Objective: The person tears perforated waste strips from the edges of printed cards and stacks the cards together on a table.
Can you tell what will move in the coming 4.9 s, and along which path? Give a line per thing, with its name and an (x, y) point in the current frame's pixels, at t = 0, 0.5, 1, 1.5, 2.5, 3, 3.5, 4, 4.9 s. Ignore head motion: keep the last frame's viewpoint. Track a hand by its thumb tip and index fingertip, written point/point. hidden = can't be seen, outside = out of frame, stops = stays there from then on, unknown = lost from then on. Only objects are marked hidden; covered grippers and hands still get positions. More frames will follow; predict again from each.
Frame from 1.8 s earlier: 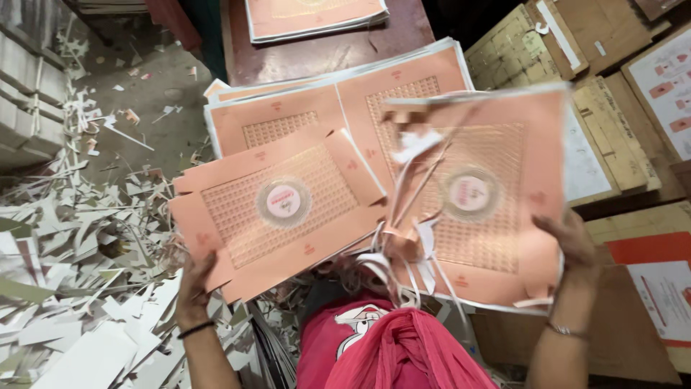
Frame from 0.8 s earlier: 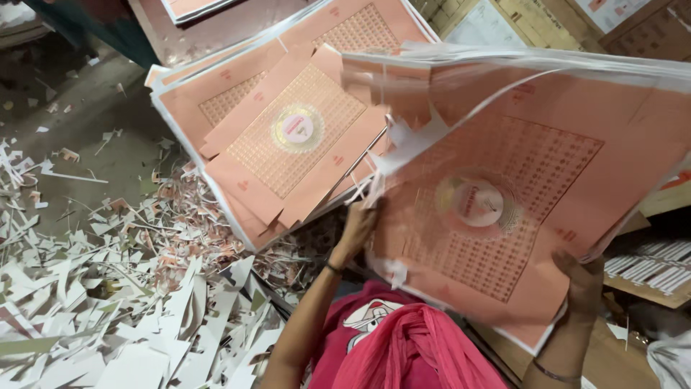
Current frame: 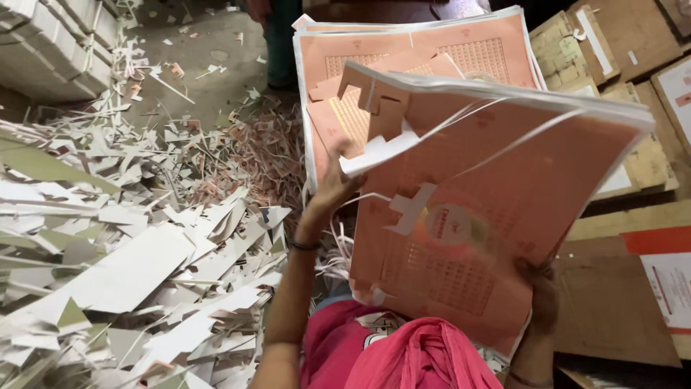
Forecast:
peach printed card bundle: (451, 221) (438, 218) (397, 285) (414, 295) (428, 270) (412, 259) (393, 261) (408, 187) (384, 146)
bunch of white and peach waste strips: (491, 92) (453, 117) (465, 237) (505, 163) (645, 217) (524, 177) (530, 206) (608, 115) (486, 113)
left hand: (366, 176)/(352, 141) (397, 193)/(404, 189) (403, 270)/(406, 261) (425, 291)/(429, 279) (375, 301)/(381, 288) (352, 283)/(349, 283) (330, 284)/(332, 279) (330, 178)/(328, 172) (447, 99)/(446, 80)
right hand: (519, 260)/(524, 240) (485, 237)/(492, 213) (457, 204)/(468, 172) (480, 199)/(473, 190) outside/(688, 192) (512, 215)/(505, 215) (501, 213)/(503, 194) (555, 122)/(555, 109) (476, 106)/(472, 96)

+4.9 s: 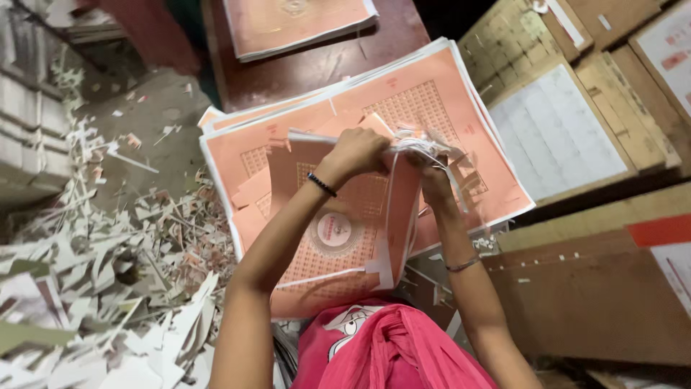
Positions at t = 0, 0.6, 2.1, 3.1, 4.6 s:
bunch of white and peach waste strips: (437, 162) (431, 177) (432, 188) (425, 192) (418, 200)
left hand: (386, 174)/(381, 151) (382, 173)/(374, 173) (375, 184)/(380, 182) (369, 186)/(371, 185) (378, 199)/(378, 184)
right hand: (424, 157)/(418, 146) (391, 172)/(391, 143) (403, 184)/(397, 176) (387, 172)/(388, 173) (421, 177)/(419, 179)

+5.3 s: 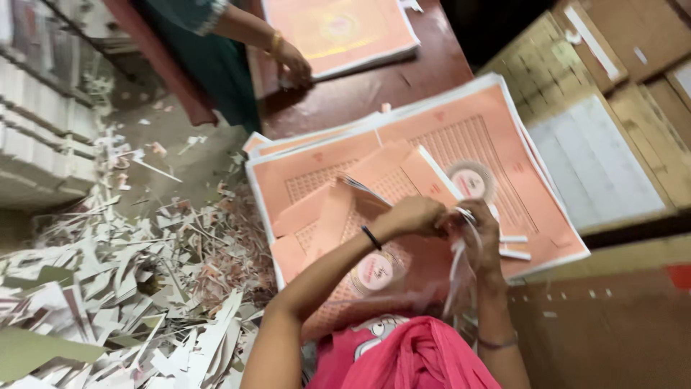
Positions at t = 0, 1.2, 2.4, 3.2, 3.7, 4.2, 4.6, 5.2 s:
peach printed card bundle: (374, 268) (379, 264) (363, 262) (308, 267) (331, 260) stops
bunch of white and peach waste strips: (470, 238) (483, 247) (513, 322) hidden hidden hidden hidden hidden
white waste edge strip: hidden hidden hidden (421, 290) (440, 237) (441, 233) (443, 257) (440, 240)
left hand: (445, 238)/(439, 219) (444, 234)/(445, 228) (421, 199)/(417, 195) (261, 187)/(269, 174) (276, 180)/(280, 179) (412, 248)/(403, 229) (416, 239)/(405, 229) (415, 251)/(415, 239)
right hand: (450, 219)/(451, 212) (519, 208)/(505, 211) (553, 308)/(555, 302) (419, 295)/(406, 279) (430, 233)/(432, 222) (430, 230)/(432, 220) (458, 214)/(452, 216) (433, 239)/(436, 228)

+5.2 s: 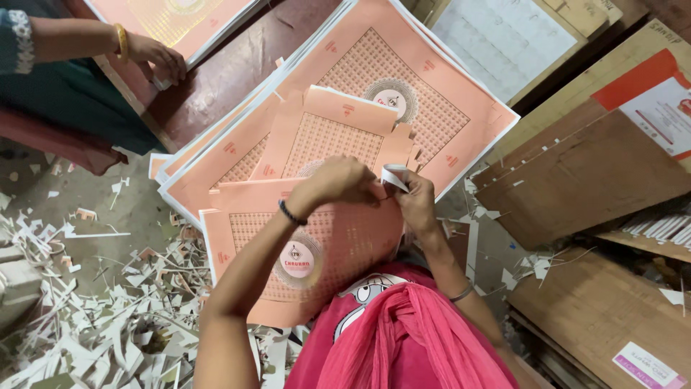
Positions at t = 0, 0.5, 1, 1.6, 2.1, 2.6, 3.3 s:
peach printed card bundle: (300, 255) (300, 256) (284, 269) (321, 304) (363, 382) (298, 246) (276, 256)
white waste edge strip: (395, 182) (417, 184) (456, 220) (440, 261) hidden hidden hidden
left hand: (373, 205)/(369, 194) (365, 201)/(366, 196) (333, 207)/(328, 206) (246, 285)/(255, 284) (285, 377)/outside (292, 134)/(274, 147) (264, 149)/(277, 167)
right hand: (388, 184)/(387, 172) (413, 168)/(407, 177) (496, 186)/(489, 189) (464, 252)/(478, 203) (468, 361)/(439, 348) (386, 232)/(384, 229) (375, 265)/(367, 275)

